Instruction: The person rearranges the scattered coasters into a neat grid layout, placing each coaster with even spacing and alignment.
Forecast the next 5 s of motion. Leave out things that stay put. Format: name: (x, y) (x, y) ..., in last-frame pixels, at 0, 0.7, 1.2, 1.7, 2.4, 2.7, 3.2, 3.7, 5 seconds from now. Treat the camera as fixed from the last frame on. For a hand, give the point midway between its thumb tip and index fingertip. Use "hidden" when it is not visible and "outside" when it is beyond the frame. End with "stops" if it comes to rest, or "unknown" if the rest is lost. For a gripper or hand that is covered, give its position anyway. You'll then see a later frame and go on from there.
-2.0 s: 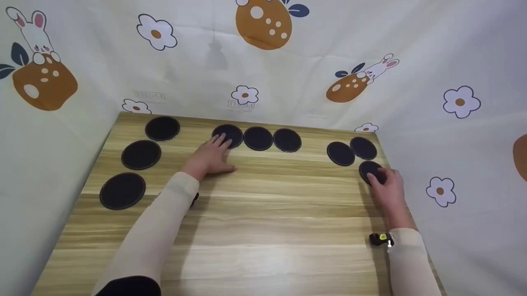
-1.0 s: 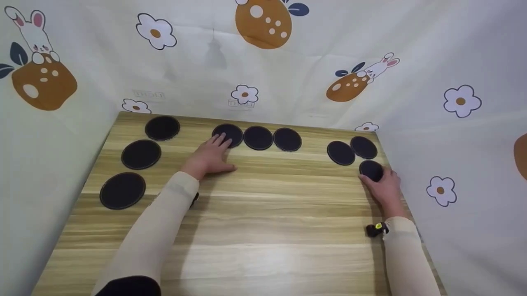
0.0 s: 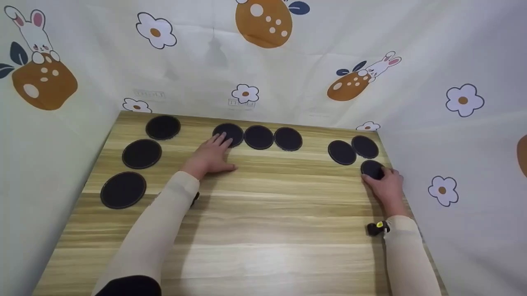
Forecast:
round black coaster: (374, 171) (367, 166) (349, 164) (336, 164) (317, 163) (309, 165) (297, 165) (290, 164) (289, 165)
right hand: (371, 174) (362, 170) (345, 168) (332, 167) (312, 167) (304, 169) (292, 169) (284, 168) (284, 169)

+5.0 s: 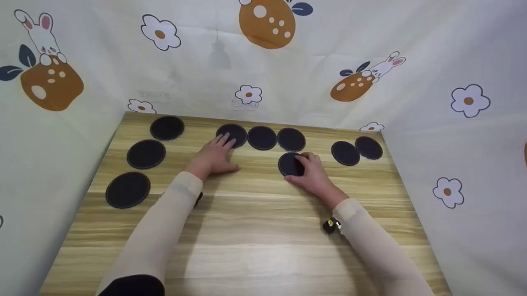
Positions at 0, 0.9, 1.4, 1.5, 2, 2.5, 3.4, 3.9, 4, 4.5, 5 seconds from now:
right hand: (287, 169) (287, 169) (307, 163) (312, 162) (334, 160) (346, 159) (343, 159) stops

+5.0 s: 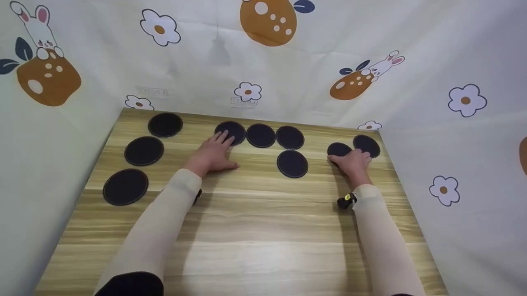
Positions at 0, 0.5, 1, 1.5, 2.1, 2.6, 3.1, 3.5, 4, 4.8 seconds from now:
round black coaster: (341, 154) (339, 153) (325, 152) (308, 152) (287, 154) (271, 156) (264, 156) (262, 157) (260, 160) (259, 161)
right hand: (340, 157) (337, 158) (324, 158) (306, 159) (285, 159) (269, 160) (262, 161) (260, 161) (259, 164) (257, 164)

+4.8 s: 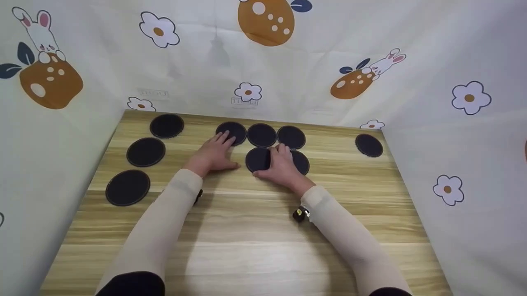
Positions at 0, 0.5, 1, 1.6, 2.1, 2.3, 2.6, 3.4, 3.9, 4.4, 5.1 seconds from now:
left hand: (234, 153) (234, 153) (233, 153) (231, 151) (221, 155) (219, 155) (217, 159) (186, 158) (146, 160) (127, 180) (127, 190)
right hand: (258, 164) (258, 164) (270, 162) (291, 158) (297, 158) (296, 158) (294, 157) stops

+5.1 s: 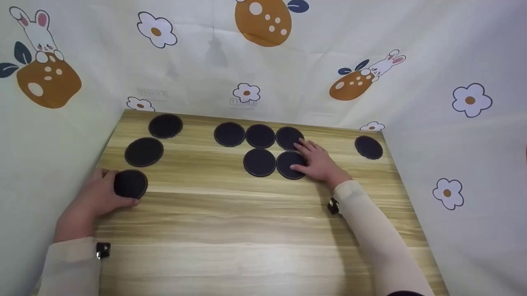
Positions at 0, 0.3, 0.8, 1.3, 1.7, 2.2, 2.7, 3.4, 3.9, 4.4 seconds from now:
round black coaster: (128, 186) (129, 185) (132, 182) (152, 170) (173, 165) (200, 159) (215, 155) (223, 153) (227, 152) (229, 154)
left hand: (124, 189) (124, 189) (128, 187) (149, 174) (169, 168) (194, 162) (210, 158) (217, 157) (221, 155) (224, 156)

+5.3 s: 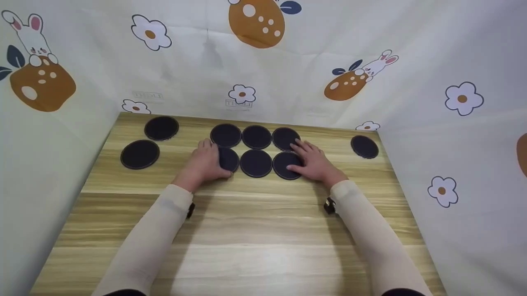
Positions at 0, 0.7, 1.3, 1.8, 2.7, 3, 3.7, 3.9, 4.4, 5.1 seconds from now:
left hand: (220, 161) (221, 161) (220, 161) (195, 154) (139, 150) (137, 150) (136, 154) (137, 154) (139, 157) (144, 159)

